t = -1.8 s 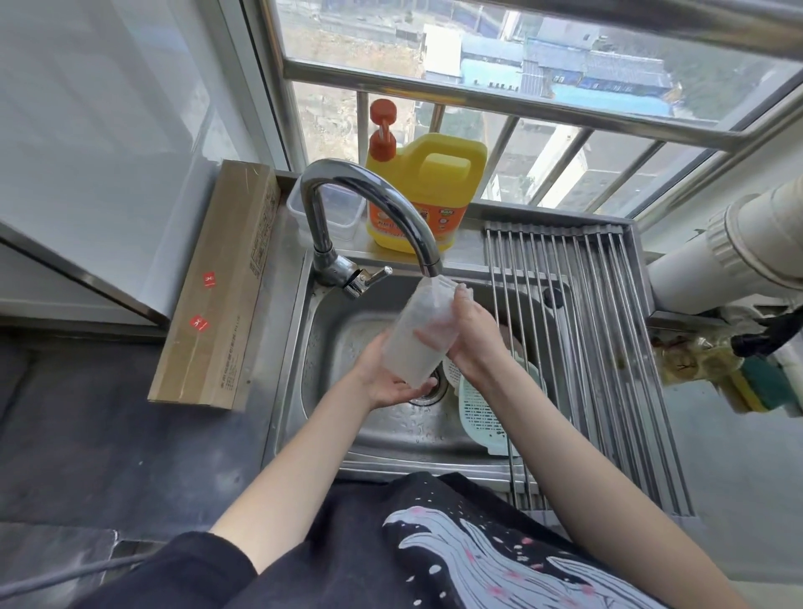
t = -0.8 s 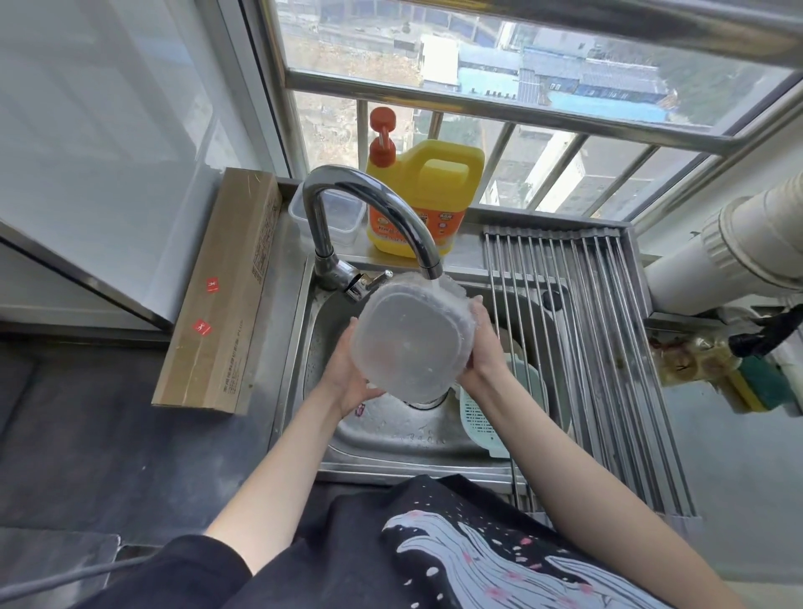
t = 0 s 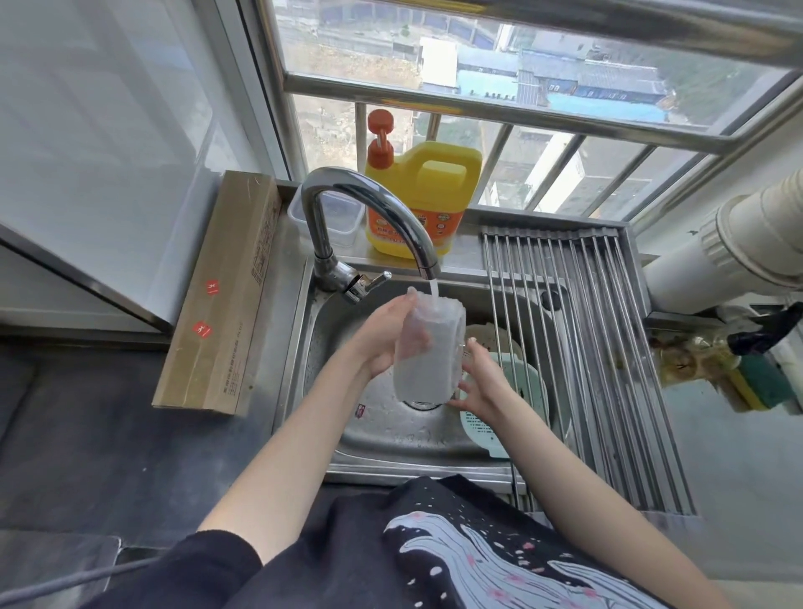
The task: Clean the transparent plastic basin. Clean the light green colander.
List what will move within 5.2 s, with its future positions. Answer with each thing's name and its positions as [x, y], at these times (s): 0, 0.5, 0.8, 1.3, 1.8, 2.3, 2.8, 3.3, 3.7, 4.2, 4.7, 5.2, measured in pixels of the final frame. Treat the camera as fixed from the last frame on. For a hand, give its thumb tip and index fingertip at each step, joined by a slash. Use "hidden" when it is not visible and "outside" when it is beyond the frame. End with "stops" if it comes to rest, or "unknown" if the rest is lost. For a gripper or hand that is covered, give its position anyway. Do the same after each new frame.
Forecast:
transparent plastic basin: [429, 348] [417, 355] [389, 378] [404, 402] [390, 388] [364, 406] [367, 400] [393, 404] [504, 400] [549, 282] [548, 254] [547, 258]
left hand: [415, 289]/[435, 308] [378, 316]/[397, 328] [348, 321]/[373, 342] [381, 459]/[387, 458] [317, 364]/[316, 379] [321, 389]/[347, 357] [296, 409]/[310, 334] [363, 392]/[361, 349] [480, 387]/[467, 370] [532, 266]/[506, 254] [541, 250]/[500, 232] [445, 384]/[459, 383]
right hand: [465, 341]/[459, 341] [474, 349]/[448, 378] [455, 365]/[435, 391] [445, 389]/[439, 385] [431, 395]/[439, 347] [428, 414]/[412, 350] [392, 452]/[400, 379] [413, 423]/[435, 356] [540, 360]/[543, 370] [581, 256]/[589, 262] [577, 247]/[595, 230] [495, 352]/[484, 359]

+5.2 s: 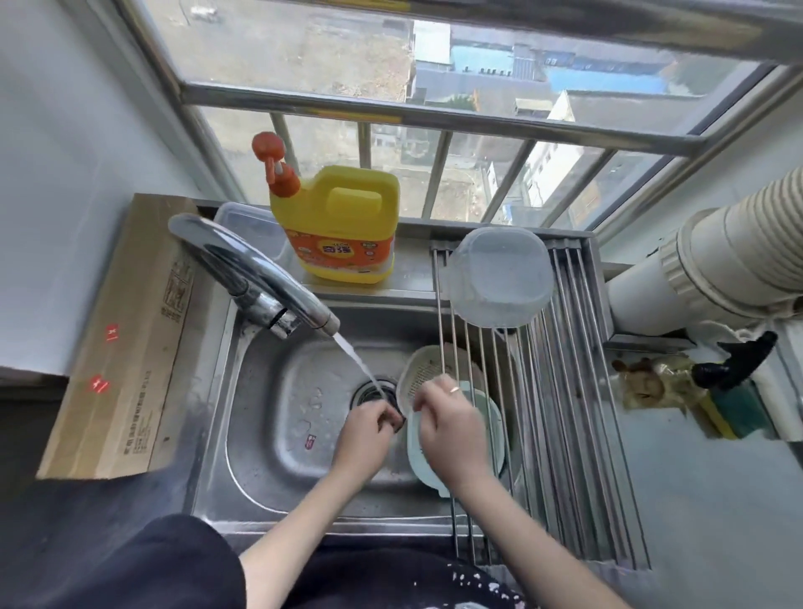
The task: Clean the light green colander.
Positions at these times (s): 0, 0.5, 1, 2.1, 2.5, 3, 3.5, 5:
light green colander: [457, 437] [457, 439] [350, 407] [349, 425] [359, 425] [371, 424] [373, 434] [339, 417]
left hand: [386, 423]/[401, 422] [325, 466]/[338, 464] [312, 426]/[305, 413] [301, 446]/[310, 449] [313, 449]/[322, 453] [329, 463]/[334, 458] [330, 435]/[331, 454] [266, 410]/[266, 436]
right hand: [428, 397]/[418, 404] [420, 460]/[408, 459] [383, 541]/[370, 510] [397, 415]/[404, 392] [400, 401]/[409, 380] [408, 400]/[424, 374] [416, 411]/[417, 382] [390, 394]/[386, 382]

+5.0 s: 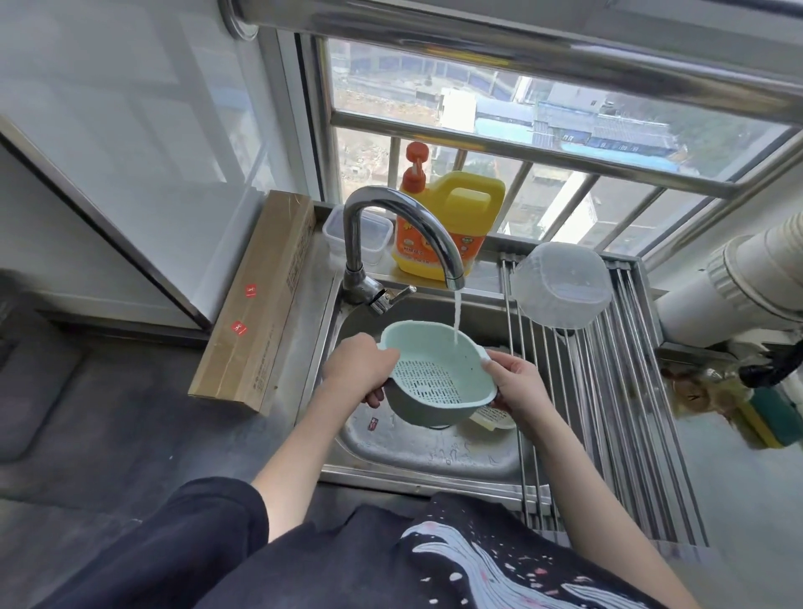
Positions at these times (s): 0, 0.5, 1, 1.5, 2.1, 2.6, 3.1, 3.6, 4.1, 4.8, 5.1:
light green colander: [437, 374] [432, 374] [444, 388] [444, 370] [433, 369] [435, 361] [422, 361] [420, 352] [416, 345] [418, 337] [420, 356]
left hand: [384, 356]/[382, 378] [387, 352]/[383, 369] [396, 368]/[393, 382] [404, 367]/[394, 378] [405, 320]/[383, 330] [385, 340]/[386, 344] [377, 340]/[373, 357] [384, 337]/[378, 354] [375, 328]/[363, 373] [383, 332]/[372, 373] [377, 346]/[358, 357]
right hand: [478, 361]/[471, 355] [473, 367]/[466, 360] [489, 391]/[482, 375] [493, 360]/[489, 342] [465, 342]/[447, 340] [475, 319]/[460, 316] [474, 331]/[455, 332] [470, 344]/[453, 339] [467, 328]/[453, 311] [447, 332]/[452, 326] [452, 341]/[447, 331]

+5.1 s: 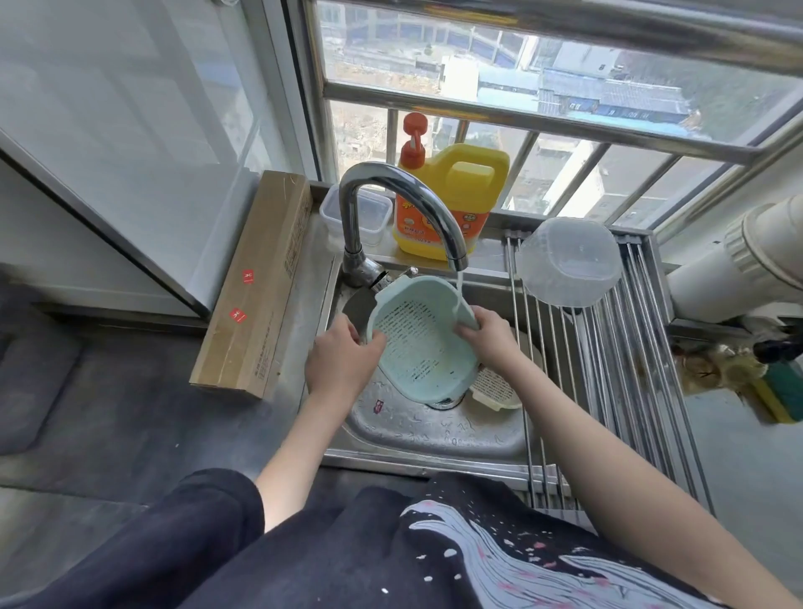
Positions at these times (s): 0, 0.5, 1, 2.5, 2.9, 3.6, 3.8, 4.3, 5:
light green colander: [423, 339] [415, 338] [421, 350] [422, 326] [450, 321] [413, 328] [418, 321] [433, 335] [450, 349]
left hand: [378, 330]/[359, 342] [368, 343]/[377, 344] [385, 335]/[376, 352] [371, 348]/[377, 353] [410, 341]/[403, 341] [374, 339]/[370, 352] [376, 334]/[373, 345] [385, 342]/[384, 361] [408, 343]/[409, 359]
right hand: [456, 323]/[450, 313] [470, 303]/[464, 324] [475, 342]/[462, 333] [469, 326]/[475, 312] [495, 312]/[497, 297] [462, 319]/[453, 307] [485, 316]/[483, 310] [469, 375]/[452, 330] [505, 297]/[508, 297]

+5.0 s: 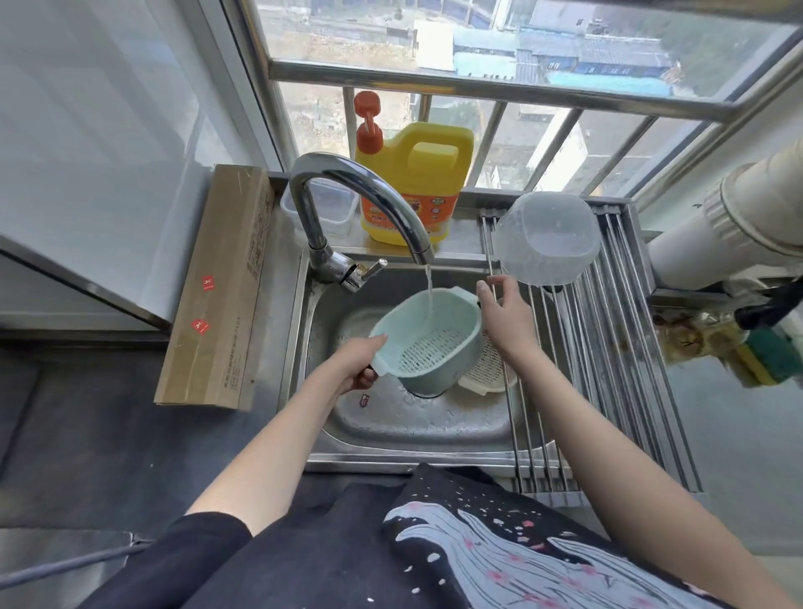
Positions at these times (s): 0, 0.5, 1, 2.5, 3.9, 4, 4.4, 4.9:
light green colander: [428, 340] [427, 342] [429, 316] [418, 332] [420, 323] [424, 323] [423, 313] [435, 313]
left hand: [385, 338]/[387, 355] [386, 310]/[373, 338] [402, 345]/[399, 336] [392, 300]/[427, 316] [409, 271]/[433, 277] [416, 266]/[439, 279] [415, 287]/[432, 282] [405, 253]/[438, 262]
right hand: [481, 283]/[484, 282] [444, 286]/[451, 289] [482, 312]/[476, 295] [447, 296]/[443, 293] [456, 311]/[438, 338] [455, 311]/[439, 338] [439, 335]/[435, 340] [452, 289]/[426, 318]

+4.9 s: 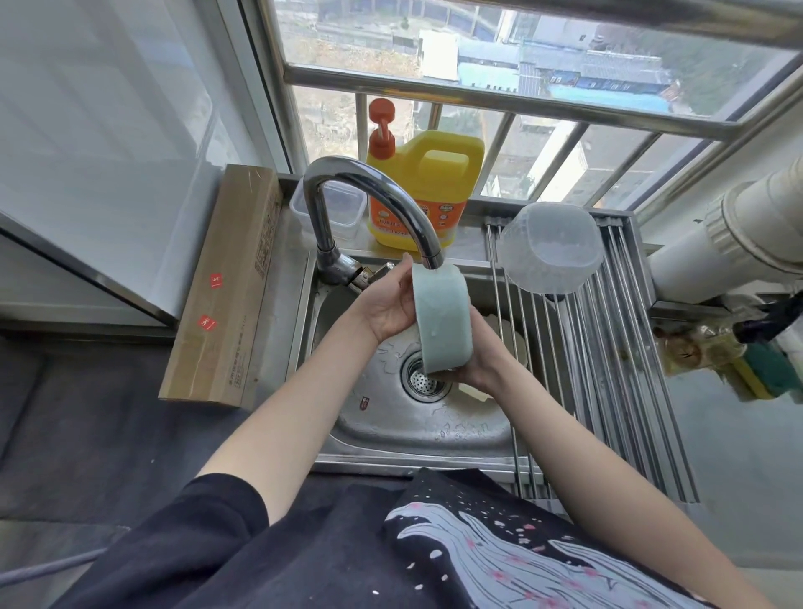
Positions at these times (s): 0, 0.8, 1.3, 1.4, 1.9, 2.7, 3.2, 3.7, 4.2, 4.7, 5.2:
light green colander: [440, 318] [431, 310] [425, 308] [425, 308] [434, 321] [429, 316] [439, 313] [420, 326] [424, 324] [429, 307] [438, 324]
left hand: [413, 257]/[445, 268] [427, 285]/[440, 278] [418, 286]/[433, 280] [413, 279]/[430, 277] [416, 252]/[438, 274] [390, 253]/[420, 264] [407, 278]/[435, 301] [380, 290]/[396, 300] [374, 322]/[392, 338] [398, 319]/[401, 318] [405, 321]/[399, 295]
right hand: [458, 295]/[431, 323] [453, 314]/[430, 350] [453, 325]/[445, 354] [462, 319]/[448, 350] [424, 312]/[438, 292] [474, 319]/[454, 331] [457, 314]/[466, 327] [487, 317]/[450, 331] [465, 334]/[449, 328] [461, 318]/[454, 317] [447, 354]/[438, 340]

